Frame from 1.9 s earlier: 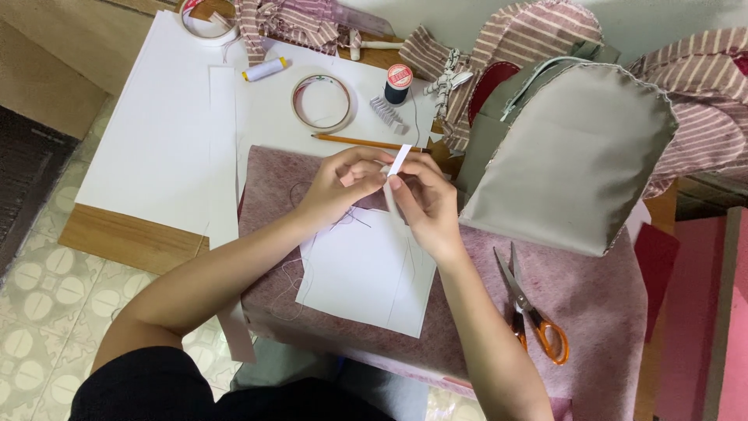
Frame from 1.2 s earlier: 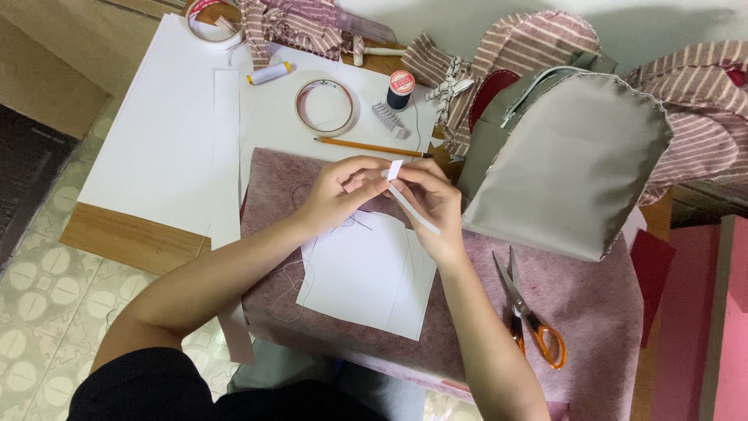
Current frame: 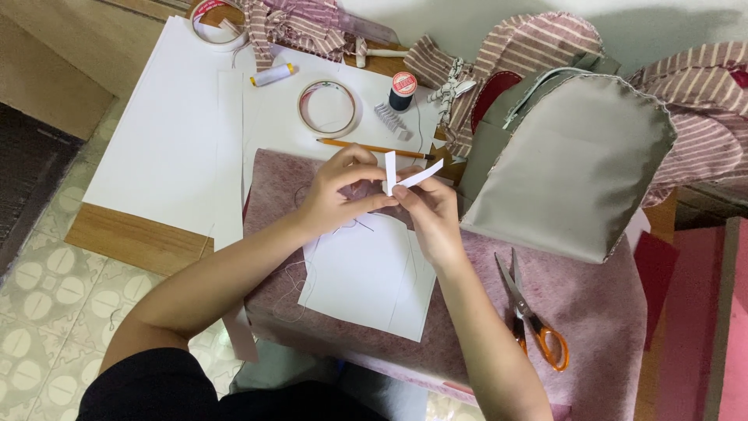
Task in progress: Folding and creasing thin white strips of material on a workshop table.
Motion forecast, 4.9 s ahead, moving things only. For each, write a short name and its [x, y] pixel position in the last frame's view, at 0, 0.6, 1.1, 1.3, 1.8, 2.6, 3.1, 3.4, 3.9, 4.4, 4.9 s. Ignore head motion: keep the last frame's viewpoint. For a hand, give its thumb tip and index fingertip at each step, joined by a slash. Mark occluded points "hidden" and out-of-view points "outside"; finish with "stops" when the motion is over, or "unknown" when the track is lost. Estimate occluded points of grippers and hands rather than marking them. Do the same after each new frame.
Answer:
left hand: [394, 198]/[389, 178] [388, 197]/[388, 181] [390, 195]/[388, 180] [389, 196]/[389, 180] [394, 195]/[395, 163] [388, 178]/[392, 163] [392, 183]/[392, 166] [396, 189]/[393, 167] [392, 185]/[393, 159] [393, 190]/[395, 163] [386, 181]/[389, 176]
right hand: [395, 187]/[390, 182] [395, 192]/[388, 194] [401, 192]/[388, 195] [400, 190]/[389, 196] [399, 183]/[389, 185] [388, 189]/[394, 166] [398, 185]/[402, 172] [399, 182]/[401, 175] [388, 188]/[399, 164] [395, 183]/[394, 170] [394, 186]/[390, 182]

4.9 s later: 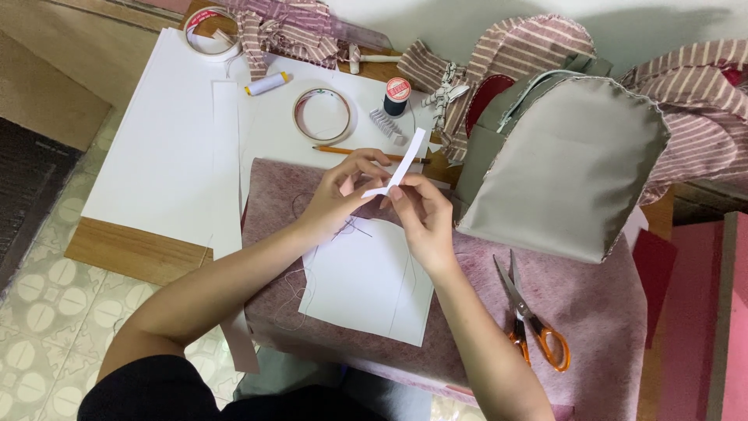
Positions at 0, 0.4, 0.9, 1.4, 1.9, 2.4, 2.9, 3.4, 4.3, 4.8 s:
left hand: [382, 185]/[386, 180] [389, 190]/[385, 179] [392, 187]/[394, 173] [386, 182]/[391, 171] [394, 200]/[399, 173] [394, 197]/[396, 175] [390, 194]/[390, 175] [389, 197]/[390, 176] [384, 193]/[393, 168] [386, 184]/[396, 163]
right hand: [391, 190]/[387, 186] [390, 188]/[388, 183] [391, 189]/[389, 188] [386, 193]/[388, 179] [400, 188]/[393, 189] [391, 193]/[392, 189] [410, 188]/[396, 178] [392, 196]/[383, 182] [399, 192]/[395, 176] [397, 189]/[396, 172]

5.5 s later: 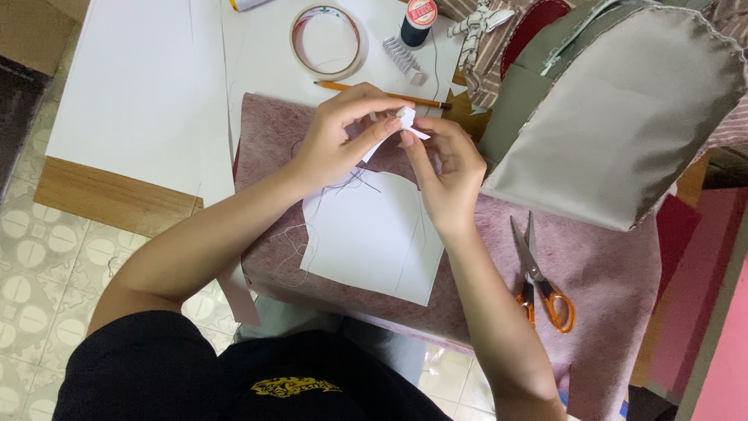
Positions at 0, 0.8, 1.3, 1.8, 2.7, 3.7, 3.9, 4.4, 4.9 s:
folded white paper strips: [404, 119] [408, 124] [407, 124] [405, 125] [407, 134] [407, 137] [405, 137] [399, 130] [404, 126]
left hand: [400, 121]/[409, 102] [405, 138]/[411, 110] [408, 141]/[408, 110] [401, 129]/[410, 108] [405, 139]/[415, 116] [405, 153]/[408, 126] [402, 146]/[406, 127] [399, 132]/[400, 118] [404, 134]/[400, 113]
right hand: [409, 133]/[420, 115] [409, 136]/[417, 117] [413, 137]/[422, 127] [446, 130]/[418, 129] [412, 141]/[417, 130] [419, 136]/[418, 127] [421, 137]/[414, 129] [405, 144]/[414, 113] [405, 139]/[407, 137]

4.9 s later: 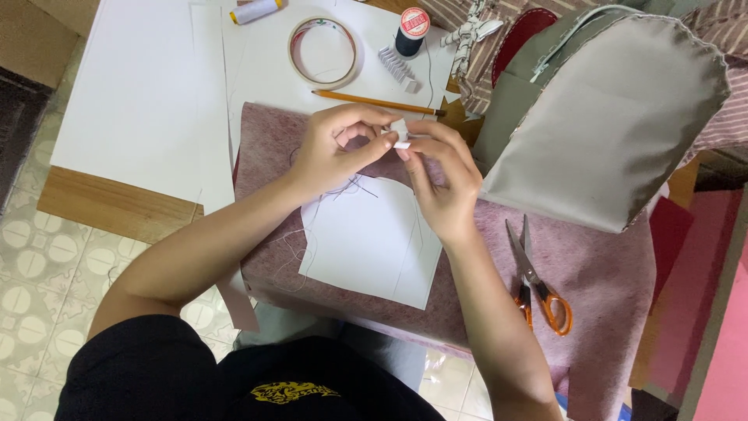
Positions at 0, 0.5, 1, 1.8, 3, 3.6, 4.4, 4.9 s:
left hand: [400, 141]/[395, 121] [402, 153]/[404, 129] [404, 152]/[403, 127] [404, 146]/[409, 121] [392, 142]/[407, 145] [399, 149]/[407, 138] [398, 142]/[409, 130] [402, 162]/[408, 133]
right hand: [400, 145]/[402, 143] [418, 141]/[421, 137] [412, 144]/[420, 141] [418, 141]/[421, 138] [400, 147]/[392, 150] [404, 150]/[399, 153] [394, 150]/[395, 150] [408, 149]/[402, 162]

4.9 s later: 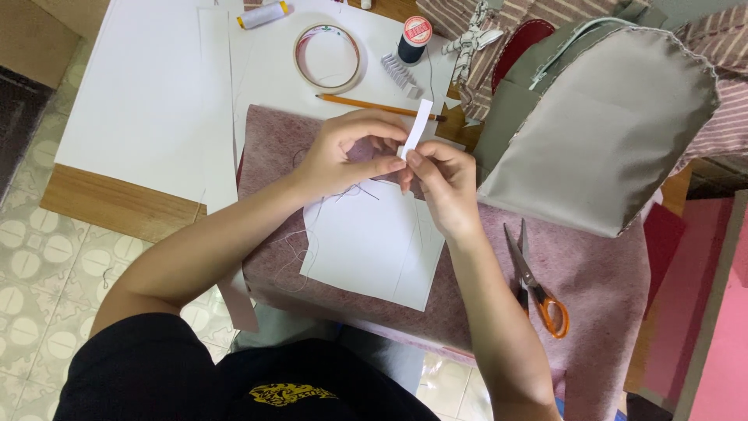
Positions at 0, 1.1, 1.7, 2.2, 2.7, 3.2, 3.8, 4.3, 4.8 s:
folded white paper strips: [407, 149] [403, 162] [403, 157] [405, 144] [405, 150] [411, 154] [417, 164] [393, 173] [390, 178]
left hand: [404, 165]/[410, 136] [403, 179]/[402, 152] [398, 154]/[396, 154] [398, 149]/[409, 128] [404, 153]/[406, 138] [394, 154]/[410, 143] [389, 154]/[407, 136] [394, 195]/[400, 165] [391, 194]/[399, 169]
right hand: [409, 152]/[403, 165] [411, 159]/[397, 179] [409, 147]/[393, 164] [420, 142]/[399, 147] [391, 160]/[405, 138] [404, 161]/[414, 146] [409, 164]/[418, 158] [389, 178]/[397, 165] [379, 190]/[394, 168]

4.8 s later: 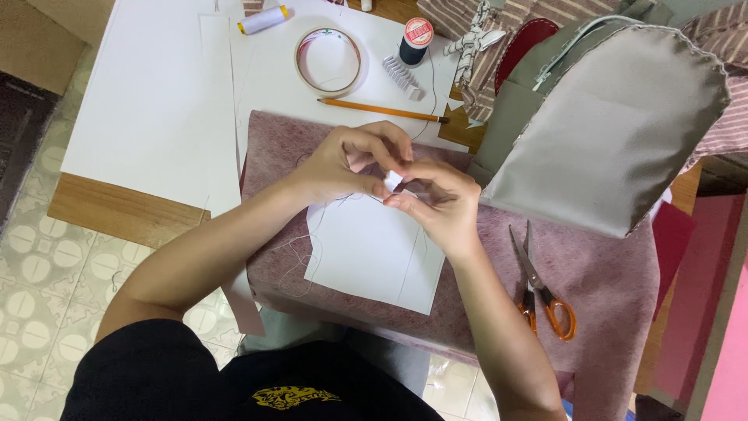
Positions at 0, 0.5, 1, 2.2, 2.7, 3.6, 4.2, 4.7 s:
folded white paper strips: [393, 181] [384, 146] [393, 165] [397, 166] [406, 173] [404, 173] [401, 178] [412, 175]
left hand: [394, 197]/[402, 172] [383, 147]/[398, 141] [386, 159]/[407, 160] [391, 173]/[410, 138] [383, 177]/[430, 139] [405, 163]/[405, 173] [401, 169]/[402, 177] [401, 152]/[411, 179]
right hand: [382, 193]/[396, 171] [382, 186]/[404, 155] [380, 183]/[415, 148] [377, 184]/[403, 152] [394, 185]/[405, 165] [408, 169]/[408, 163] [403, 171]/[400, 159] [398, 173]/[408, 162]

